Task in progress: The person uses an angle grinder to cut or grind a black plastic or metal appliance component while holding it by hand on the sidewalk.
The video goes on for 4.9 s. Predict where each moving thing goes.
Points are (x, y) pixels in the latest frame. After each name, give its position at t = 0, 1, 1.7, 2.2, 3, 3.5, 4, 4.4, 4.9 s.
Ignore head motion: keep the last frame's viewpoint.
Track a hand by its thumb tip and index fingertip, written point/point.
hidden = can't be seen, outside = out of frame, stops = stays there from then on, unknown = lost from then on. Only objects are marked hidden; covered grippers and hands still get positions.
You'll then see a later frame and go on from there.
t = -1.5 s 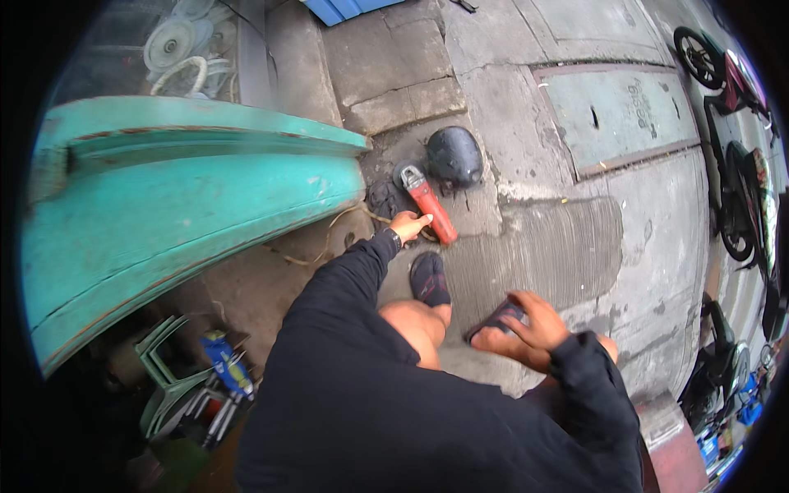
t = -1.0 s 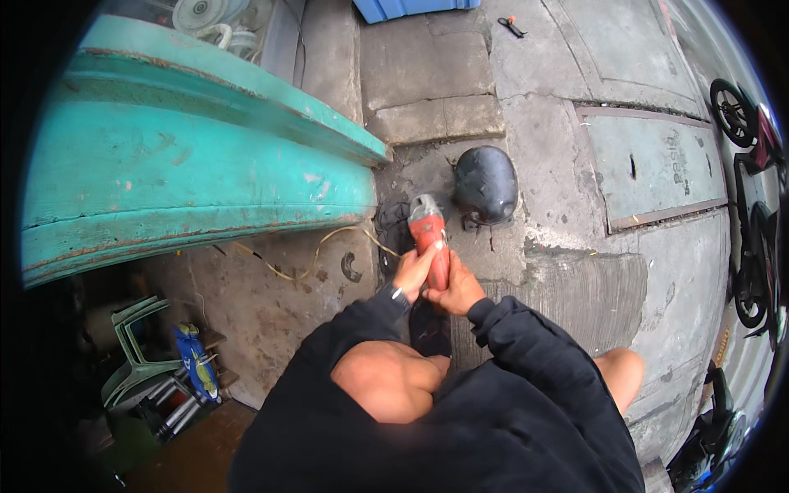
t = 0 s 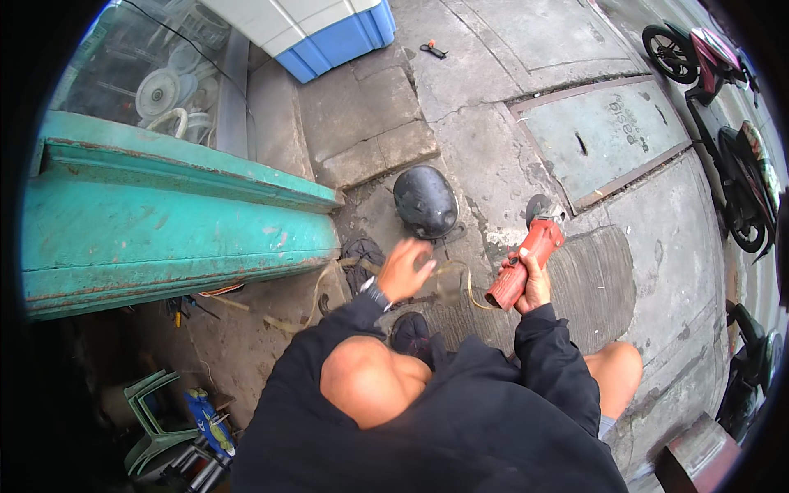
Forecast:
red angle grinder: (533, 251) (514, 219) (528, 226) (573, 187) (517, 222) (513, 224) (486, 217) (483, 208) (478, 213)
yellowish power cord: (444, 267) (463, 278) (458, 274) (421, 242) (425, 260) (420, 262) (438, 266) stops
left hand: (434, 268)/(429, 244) (465, 262)/(457, 243) (448, 302)/(453, 290) (384, 394)/(406, 395) (481, 276)/(477, 285) (472, 277)/(475, 278) (430, 216)/(406, 163) (430, 221)/(407, 169) (430, 222)/(406, 169)
right hand: (524, 251)/(526, 247) (502, 223)/(506, 217) (519, 219)/(524, 218) (564, 179)/(565, 178) (504, 217)/(513, 217) (496, 222)/(512, 221) (475, 230)/(497, 215) (472, 224)/(494, 205) (469, 229)/(490, 210)

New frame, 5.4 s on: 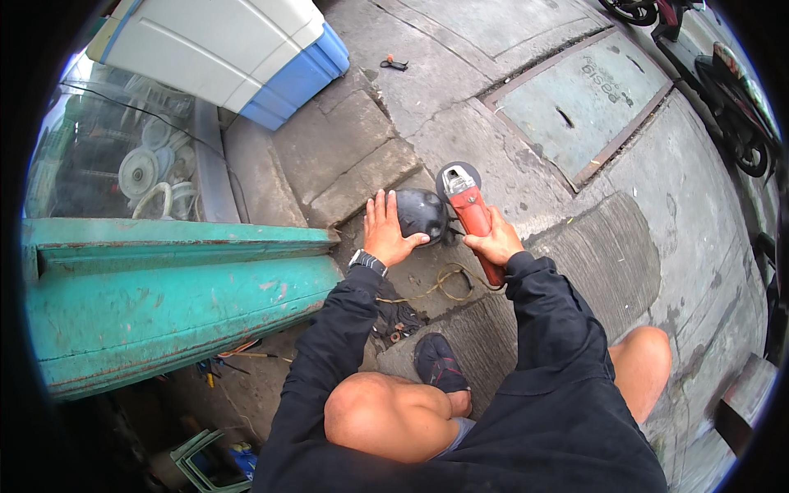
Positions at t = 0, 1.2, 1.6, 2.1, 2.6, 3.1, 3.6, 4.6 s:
red angle grinder: (472, 218) (475, 213) (471, 210) (469, 209) (464, 210) (485, 205) (471, 216) (466, 207)
left hand: (425, 238)/(390, 190) (427, 241)/(394, 188) (430, 237)/(391, 193) (430, 236)/(389, 192) (473, 214)/(469, 225) (498, 212)/(484, 214) (421, 235)/(388, 190) (424, 241)/(390, 191)
right hand: (466, 239)/(485, 215) (467, 234)/(484, 208) (465, 233)/(483, 210) (464, 230)/(484, 209) (465, 235)/(490, 213) (478, 243)/(503, 218) (468, 245)/(488, 222) (465, 235)/(485, 214)

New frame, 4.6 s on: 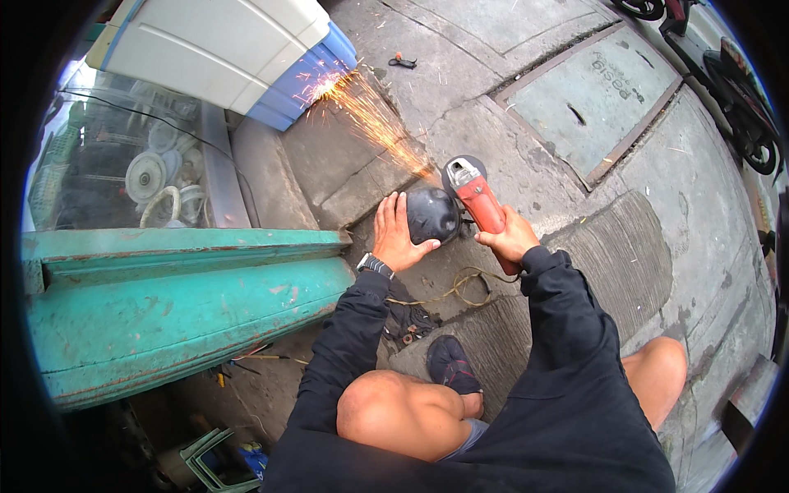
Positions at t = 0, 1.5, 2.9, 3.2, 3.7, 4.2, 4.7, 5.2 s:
red angle grinder: (480, 208) (480, 209) (470, 195) (478, 203) (474, 200) (482, 211) (479, 208) (474, 204)
right hand: (478, 237)/(498, 215) (478, 237)/(497, 216) (469, 224)/(487, 202) (478, 234)/(496, 211) (472, 229)/(491, 208) (479, 239)/(500, 218) (475, 236)/(495, 216) (471, 232)/(492, 212)

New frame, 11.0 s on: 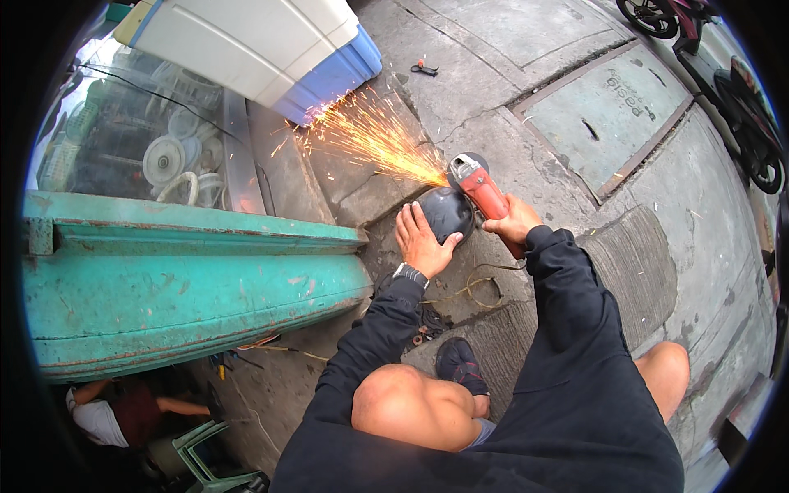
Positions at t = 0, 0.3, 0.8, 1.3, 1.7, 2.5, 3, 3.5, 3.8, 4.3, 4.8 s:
red angle grinder: (486, 197) (480, 195) (492, 208) (500, 218) (495, 210) (486, 198) (500, 220) (491, 210) stops
right hand: (486, 226)/(501, 205) (482, 224)/(496, 203) (492, 237)/(509, 216) (496, 248)/(514, 227) (492, 238)/(510, 219) (487, 228)/(502, 206) (495, 248)/(515, 227) (489, 240)/(508, 219) stops

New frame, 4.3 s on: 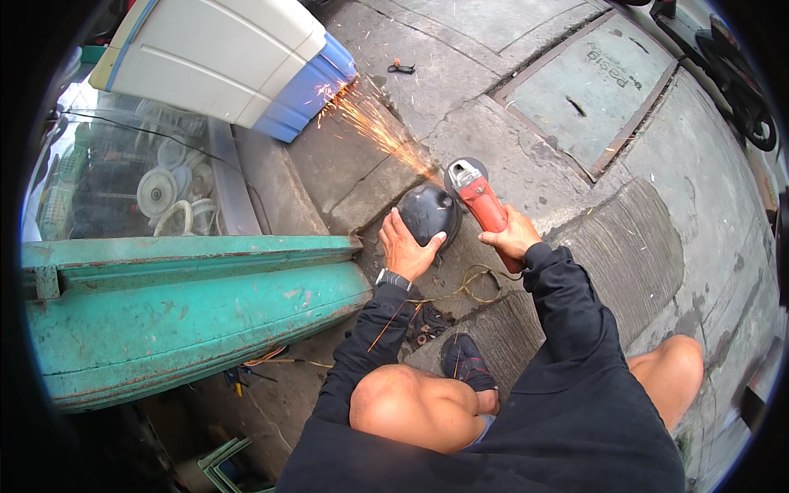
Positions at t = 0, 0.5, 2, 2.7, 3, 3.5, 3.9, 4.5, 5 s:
right hand: (483, 237)/(501, 214) (480, 235)/(499, 213) (473, 226)/(492, 207) (482, 235)/(501, 216) (474, 223)/(491, 202) (473, 223)/(489, 201) (484, 237)/(502, 215) (473, 223)/(490, 202) (476, 229)/(495, 209)

